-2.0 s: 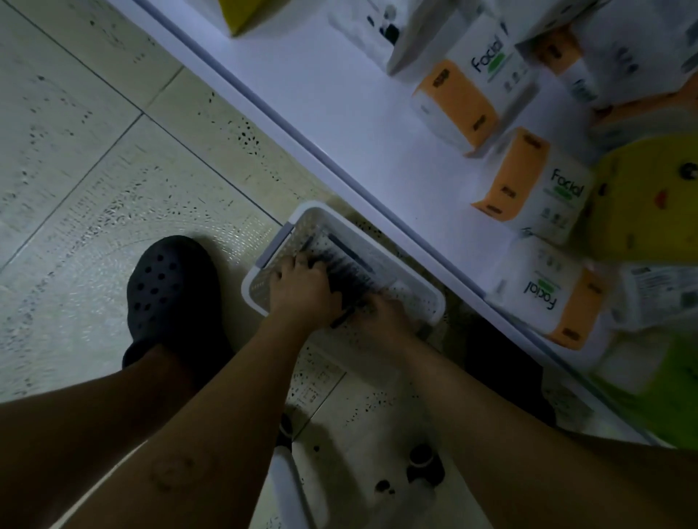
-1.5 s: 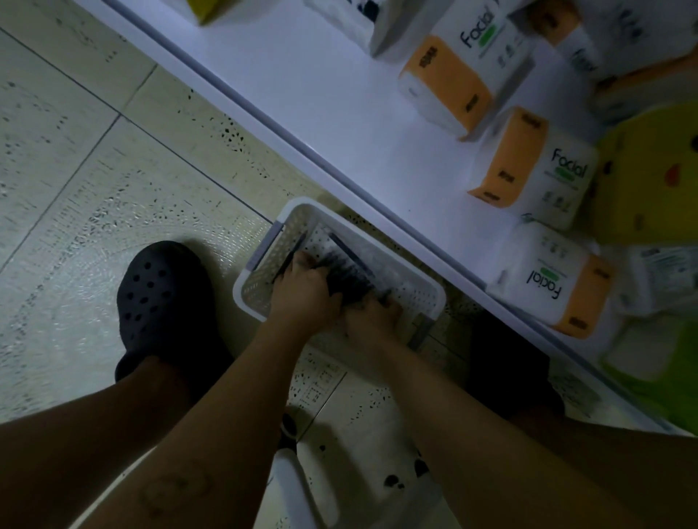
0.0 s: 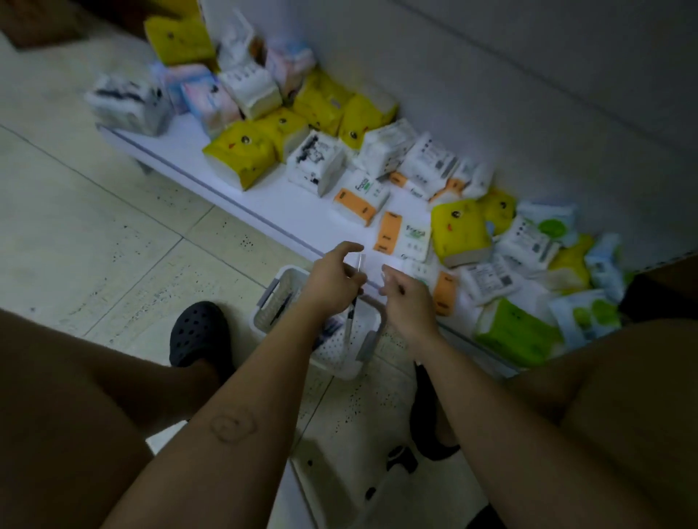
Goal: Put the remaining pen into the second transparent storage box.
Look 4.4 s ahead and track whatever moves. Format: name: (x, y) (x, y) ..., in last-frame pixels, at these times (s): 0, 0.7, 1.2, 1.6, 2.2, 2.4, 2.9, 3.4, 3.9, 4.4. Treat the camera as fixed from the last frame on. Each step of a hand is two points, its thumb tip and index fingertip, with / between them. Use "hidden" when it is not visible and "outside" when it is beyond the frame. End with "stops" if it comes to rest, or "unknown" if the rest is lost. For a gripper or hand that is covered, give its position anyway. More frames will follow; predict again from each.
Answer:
black pen with clear cap: (351, 309) (509, 235) hidden hidden hidden hidden hidden hidden hidden hidden
black pen with clear cap: (399, 288) (519, 246) hidden hidden hidden hidden hidden hidden hidden hidden
left hand: (363, 273)/(365, 249) (551, 176)/(607, 115) unknown
right hand: (387, 273)/(382, 263) (555, 190)/(578, 150) unknown

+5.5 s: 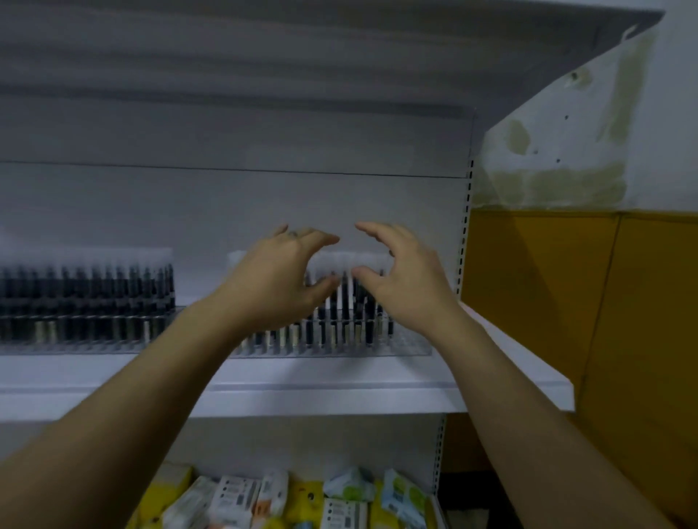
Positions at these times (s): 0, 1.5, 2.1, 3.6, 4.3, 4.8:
left hand: (345, 274)/(345, 230) outside outside outside outside outside/(151, 506)
right hand: (353, 264)/(356, 219) outside outside outside outside outside/(153, 511)

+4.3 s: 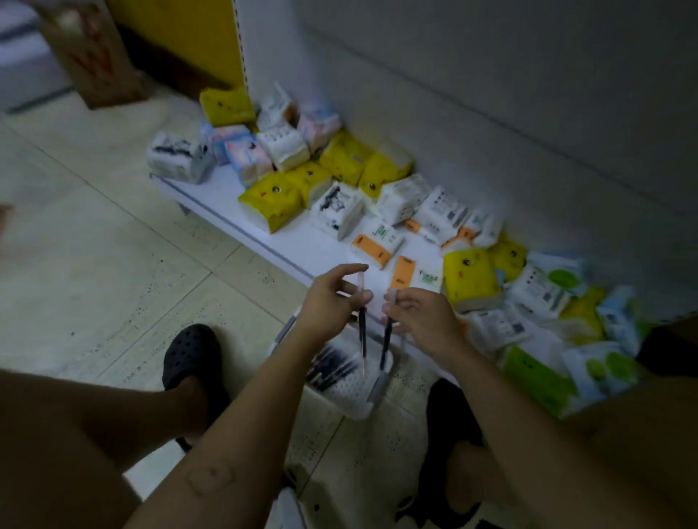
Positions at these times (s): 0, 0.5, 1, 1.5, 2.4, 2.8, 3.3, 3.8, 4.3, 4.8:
black pen with clear cap: (362, 319) (471, 241) hidden hidden hidden hidden hidden hidden hidden hidden
black pen with clear cap: (387, 333) (519, 244) hidden hidden hidden hidden hidden hidden hidden hidden
left hand: (369, 291)/(367, 267) (525, 187)/(547, 138) unknown
right hand: (385, 307)/(388, 305) (534, 189)/(569, 143) unknown

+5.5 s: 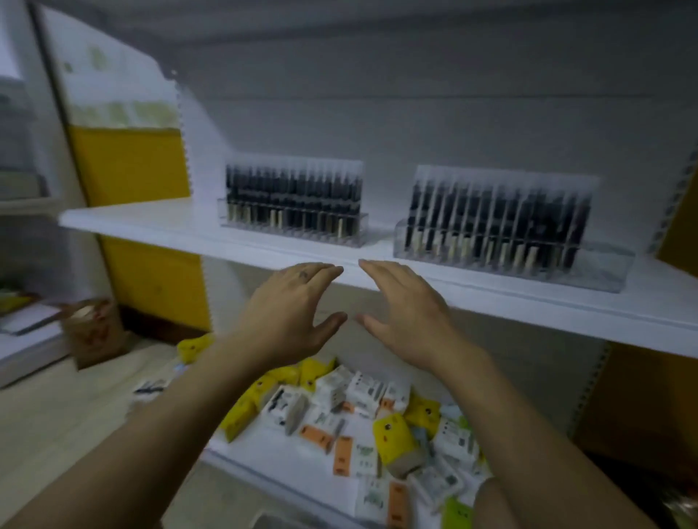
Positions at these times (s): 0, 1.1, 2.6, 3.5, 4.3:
black pen with clear cap: hidden hidden hidden outside (295, 514)
black pen with clear cap: hidden hidden hidden outside (313, 514)
left hand: (350, 310)/(343, 259) outside/(263, 510) outside outside (292, 484)/(288, 461)
right hand: (354, 309)/(360, 253) outside/(307, 512) outside outside (303, 484)/(312, 446)

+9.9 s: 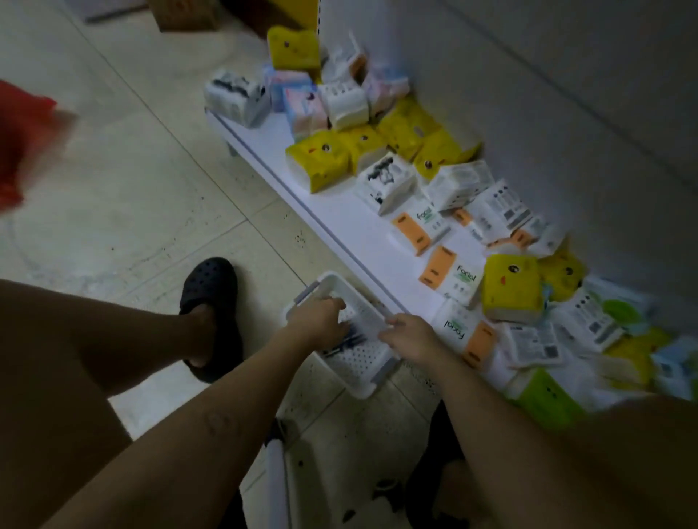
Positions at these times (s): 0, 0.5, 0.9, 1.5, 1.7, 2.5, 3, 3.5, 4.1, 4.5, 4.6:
black pen with clear cap: hidden hidden hidden (333, 313) (337, 323) (359, 332) (472, 337) outside hidden hidden hidden
black pen with clear cap: hidden hidden hidden (353, 348) (348, 350) (387, 353) (486, 361) outside hidden hidden hidden
left hand: (350, 324)/(344, 301) (342, 334)/(337, 329) (342, 343)/(336, 329) (337, 331)/(337, 326) (339, 332)/(336, 316) (370, 302)/(377, 281) (517, 309)/(519, 281) unknown
right hand: (376, 334)/(385, 319) (351, 348)/(348, 346) (336, 339)/(342, 340) (358, 342)/(354, 341) (352, 338)/(354, 331) (386, 325)/(391, 318) (499, 318)/(528, 300) unknown

